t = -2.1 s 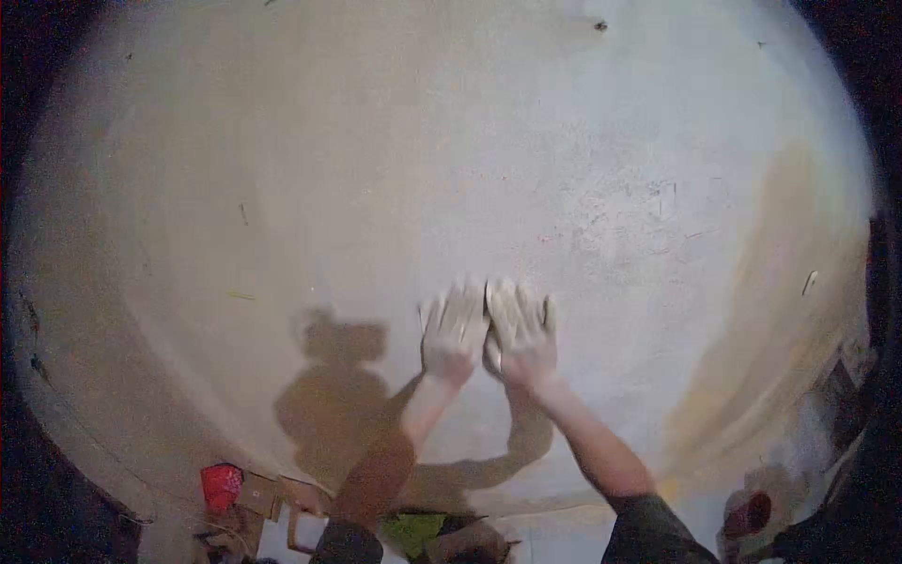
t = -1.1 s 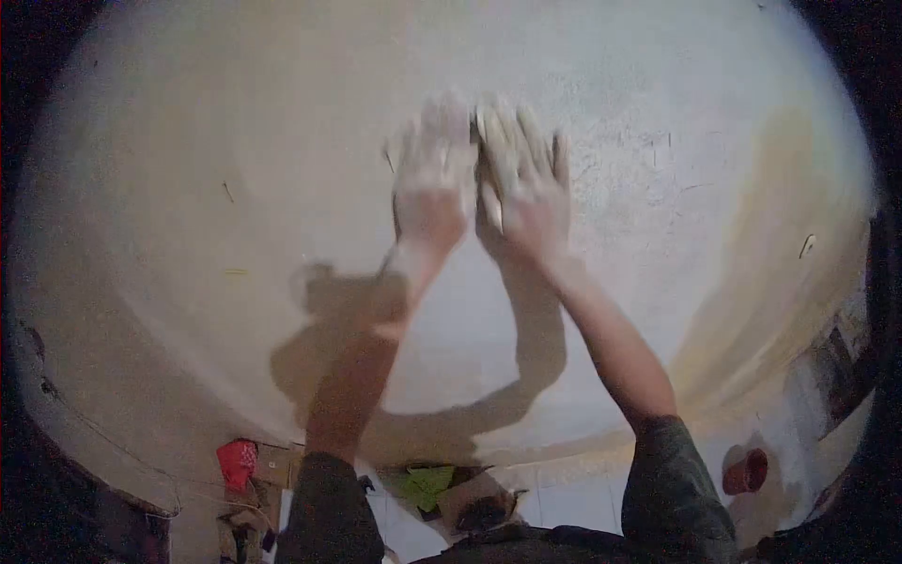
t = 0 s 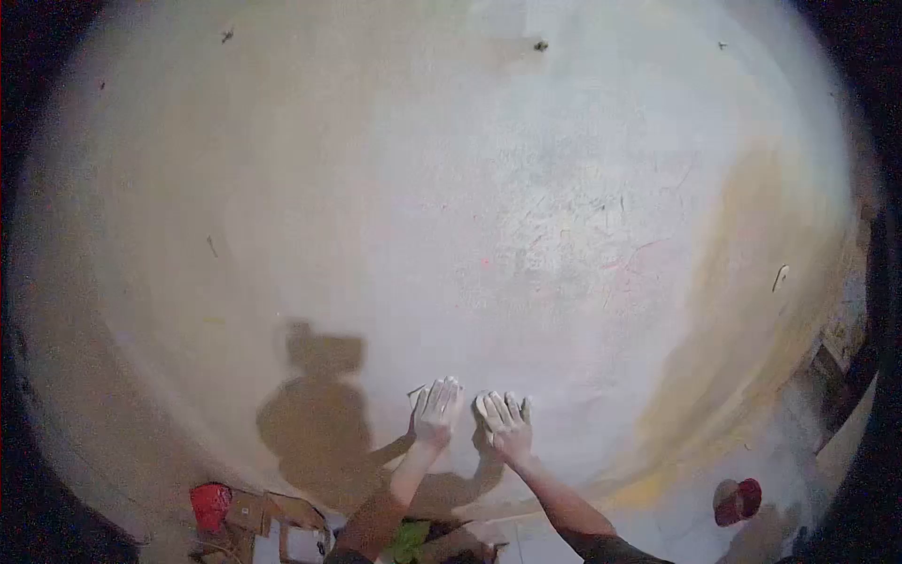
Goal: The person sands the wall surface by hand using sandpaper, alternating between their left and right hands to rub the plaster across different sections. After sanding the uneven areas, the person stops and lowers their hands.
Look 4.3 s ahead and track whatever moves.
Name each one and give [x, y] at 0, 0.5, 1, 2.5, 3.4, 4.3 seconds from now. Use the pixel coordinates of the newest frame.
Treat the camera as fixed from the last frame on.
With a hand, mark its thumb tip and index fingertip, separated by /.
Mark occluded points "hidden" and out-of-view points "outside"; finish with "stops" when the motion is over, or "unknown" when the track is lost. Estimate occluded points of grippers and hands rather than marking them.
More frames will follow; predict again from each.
worn pale sandpaper sheet: [435, 396] [449, 318] [427, 229] [463, 370] [401, 262] [473, 358]
folded yellowish sandpaper: [495, 406] [518, 299] [535, 204] [516, 375] [573, 252] [522, 371]
left hand: [454, 397]/[455, 375] [469, 331]/[465, 299] [457, 240]/[444, 191] [483, 376]/[480, 353] [418, 309]/[420, 287] [486, 364]/[480, 336]
right hand: [485, 418]/[482, 392] [497, 321]/[508, 279] [512, 234]/[527, 188] [505, 385]/[502, 363] [546, 267]/[571, 226] [518, 383]/[510, 364]

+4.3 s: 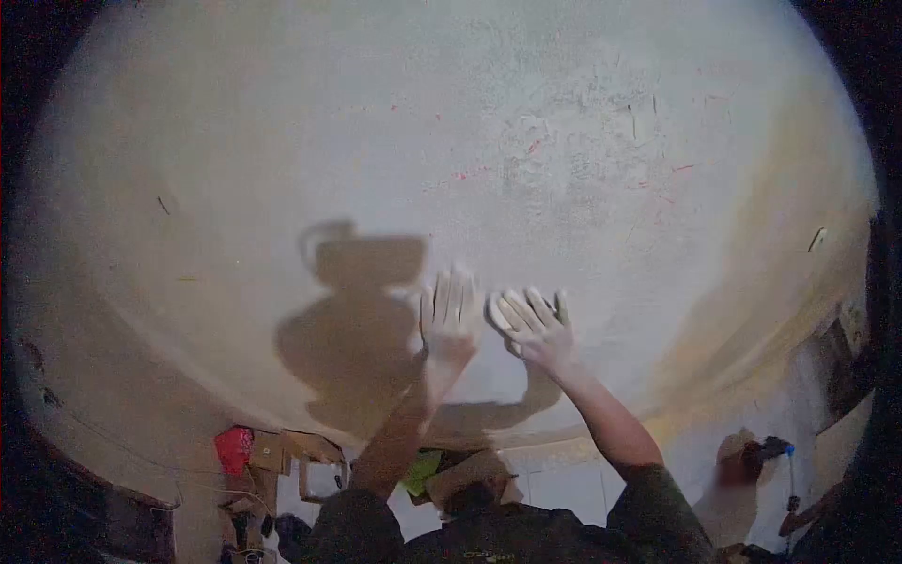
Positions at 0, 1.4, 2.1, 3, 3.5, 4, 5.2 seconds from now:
worn pale sandpaper sheet: [448, 298] [496, 263] [557, 193] [561, 247] [564, 129] [445, 143] [458, 133]
folded yellowish sandpaper: [514, 312] [593, 214] [642, 156] [630, 238] [652, 114] [672, 122] [586, 125]
left hand: [466, 304]/[455, 271] [512, 301]/[511, 280] [580, 217]/[574, 173] [587, 254]/[583, 223] [605, 156]/[598, 97] [494, 221]/[488, 175] [498, 189]/[490, 141]
right hand: [511, 326]/[499, 303] [564, 231]/[577, 190] [611, 180]/[633, 136] [602, 258]/[624, 215] [627, 152]/[649, 98] [646, 152]/[668, 106] [569, 181]/[575, 125]

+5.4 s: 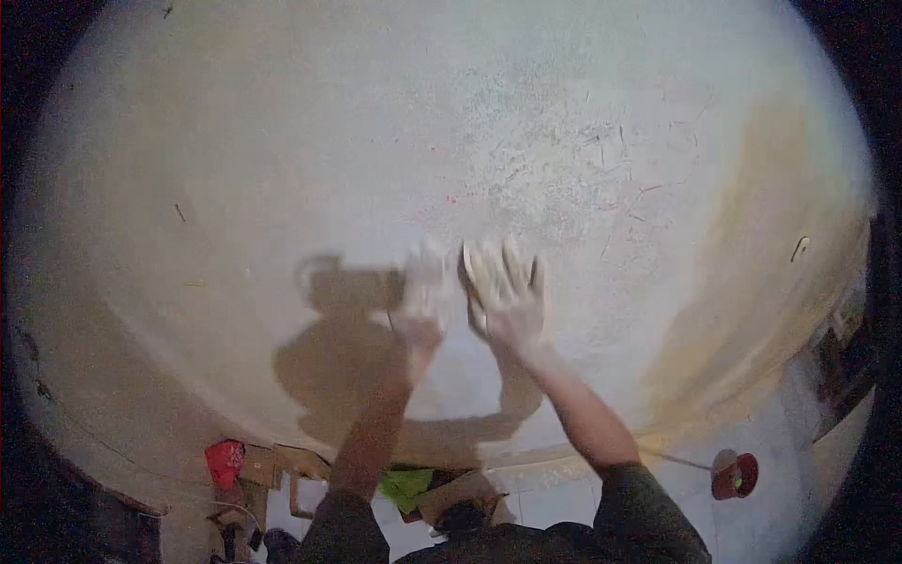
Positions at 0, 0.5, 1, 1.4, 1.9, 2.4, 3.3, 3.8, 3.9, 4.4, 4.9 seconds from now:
worn pale sandpaper sheet: [424, 274] [383, 213] [395, 264] [430, 331] [396, 211] [373, 204] [440, 298] [396, 205] [430, 278] [394, 197] [426, 223]
folded yellowish sandpaper: [486, 271] [512, 167] [536, 238] [517, 328] [504, 143] [551, 176] [517, 296] [552, 172] [536, 271] [543, 149] [524, 191]
left hand: [436, 312]/[433, 281] [425, 244]/[405, 194] [425, 285]/[418, 242] [454, 331]/[446, 305] [434, 224]/[414, 180] [412, 231]/[397, 185] [460, 304]/[455, 274] [430, 265]/[418, 228] [450, 310]/[441, 280] [443, 267]/[435, 237] [463, 270]/[458, 234]
right hand: [476, 291]/[467, 253] [484, 215]/[499, 160] [517, 268]/[520, 227] [496, 336]/[502, 303] [480, 186]/[491, 128] [518, 221]/[525, 171] [500, 315]/[504, 279] [526, 209]/[543, 160] [516, 293]/[520, 257] [523, 197]/[533, 145] [503, 229]/[505, 181]

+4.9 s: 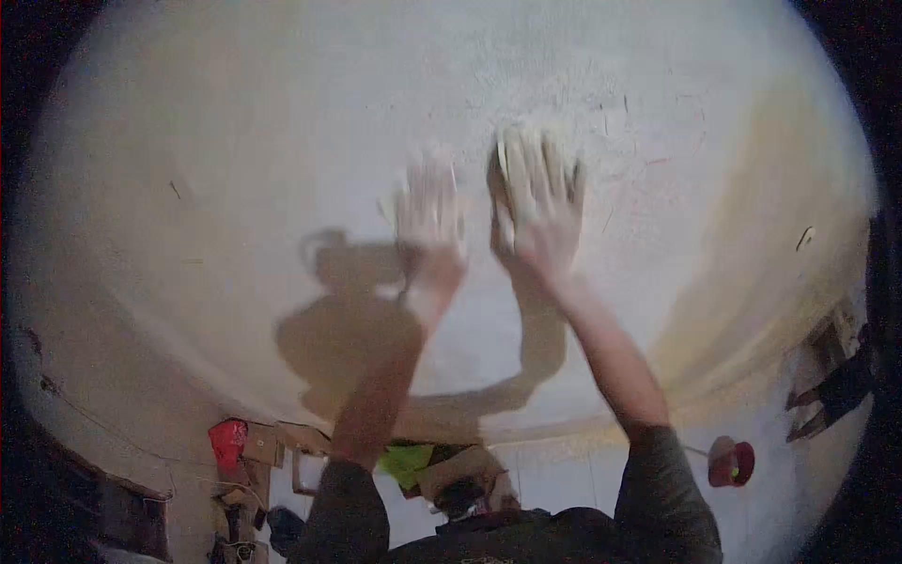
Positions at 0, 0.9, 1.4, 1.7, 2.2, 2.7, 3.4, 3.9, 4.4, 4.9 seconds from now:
worn pale sandpaper sheet: [423, 197] [409, 149] [414, 234] [415, 232] [414, 232] [421, 239] [378, 75] [409, 176] [444, 200] [442, 143]
folded yellowish sandpaper: [521, 165] [497, 150] [563, 4] [500, 272] [498, 244] [482, 218] [506, 145] [524, 100] [529, 115] [529, 112]
left hand: [460, 244]/[455, 208] [445, 167]/[433, 118] [442, 249]/[437, 211] [444, 251]/[436, 210] [442, 248]/[436, 209] [457, 248]/[442, 211] [411, 105]/[406, 41] [422, 185]/[437, 142] [452, 213]/[480, 165] [462, 170]/[476, 114]
right hand: [500, 204]/[502, 155] [480, 193]/[474, 141] [534, 55]/outside [519, 269]/[486, 244] [516, 250]/[483, 219] [494, 230]/[451, 199] [504, 185]/[494, 132] [515, 143]/[525, 71] [519, 166]/[526, 94] [517, 165]/[526, 97]

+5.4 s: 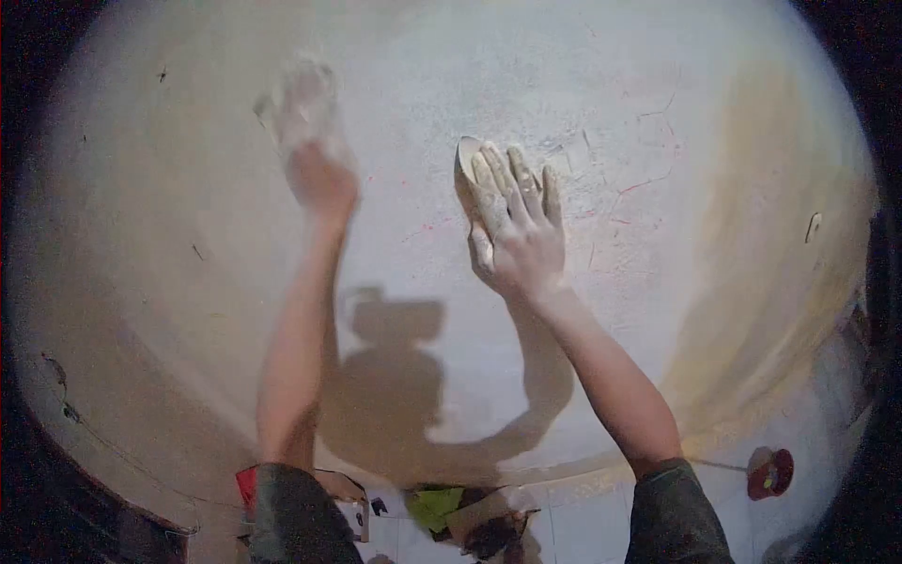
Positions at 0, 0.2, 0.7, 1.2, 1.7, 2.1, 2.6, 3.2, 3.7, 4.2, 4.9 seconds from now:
worn pale sandpaper sheet: [297, 102] [430, 282] [411, 221] [335, 173] [374, 244] [374, 245] [373, 244] [373, 242] [338, 124] [369, 214] [337, 154]
folded yellowish sandpaper: [483, 173] [485, 181] [487, 181] [452, 211] [471, 294] [445, 209] [417, 105] [431, 150] [416, 64] [423, 184] [413, 113]
left hand: [368, 174]/[347, 142] [439, 286]/[441, 245] [420, 247]/[429, 197] [373, 181]/[349, 133] [404, 253]/[385, 212] [408, 256]/[383, 215] [405, 253]/[383, 212] [403, 255]/[384, 212] [378, 143]/[355, 102] [397, 230]/[381, 194] [372, 181]/[353, 138]
right hand: [477, 224]/[476, 164] [473, 231]/[473, 171] [475, 226]/[475, 165] [460, 246]/[427, 208] [469, 294]/[451, 259] [441, 242]/[429, 194] [414, 155]/[407, 95] [430, 194]/[424, 139] [410, 117]/[402, 60] [427, 219]/[401, 178] [425, 163]/[396, 111]

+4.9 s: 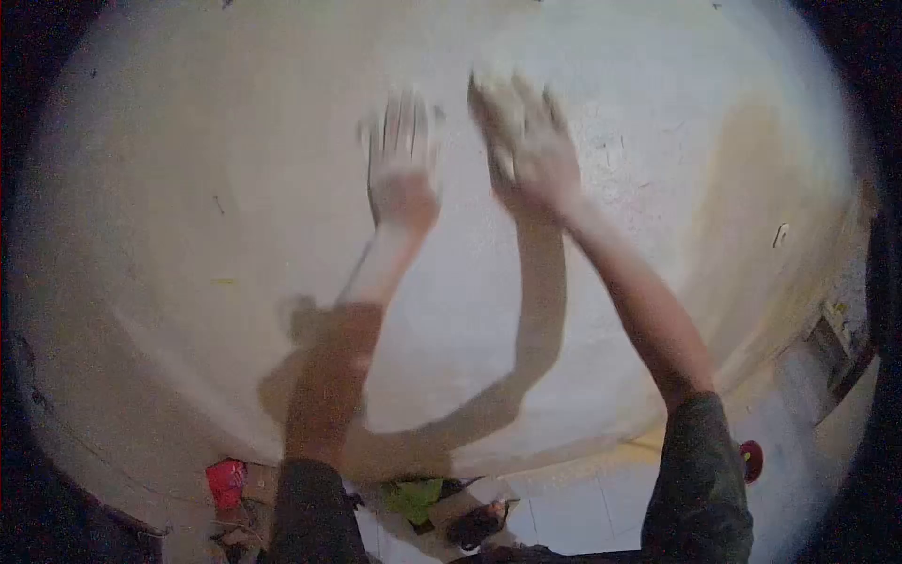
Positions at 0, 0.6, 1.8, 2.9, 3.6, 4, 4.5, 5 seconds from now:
worn pale sandpaper sheet: [400, 130] [414, 196] [404, 152] [408, 207] [420, 239] [408, 161] [433, 261] [426, 168]
folded yellowish sandpaper: [498, 103] [488, 183] [518, 53] [479, 203] [479, 183] [480, 272] [480, 81] [482, 135]
left hand: [432, 163]/[424, 115] [439, 220]/[435, 178] [435, 175]/[428, 127] [434, 221]/[431, 182] [441, 254]/[437, 217] [437, 179]/[430, 130] [443, 260]/[439, 222] [446, 190]/[448, 146]
right hand: [496, 152]/[484, 97] [491, 222]/[473, 177] [502, 107]/[508, 50] [479, 236]/[462, 192] [469, 211]/[465, 166] [481, 281]/[469, 243] [465, 108]/[466, 55] [475, 174]/[477, 119]

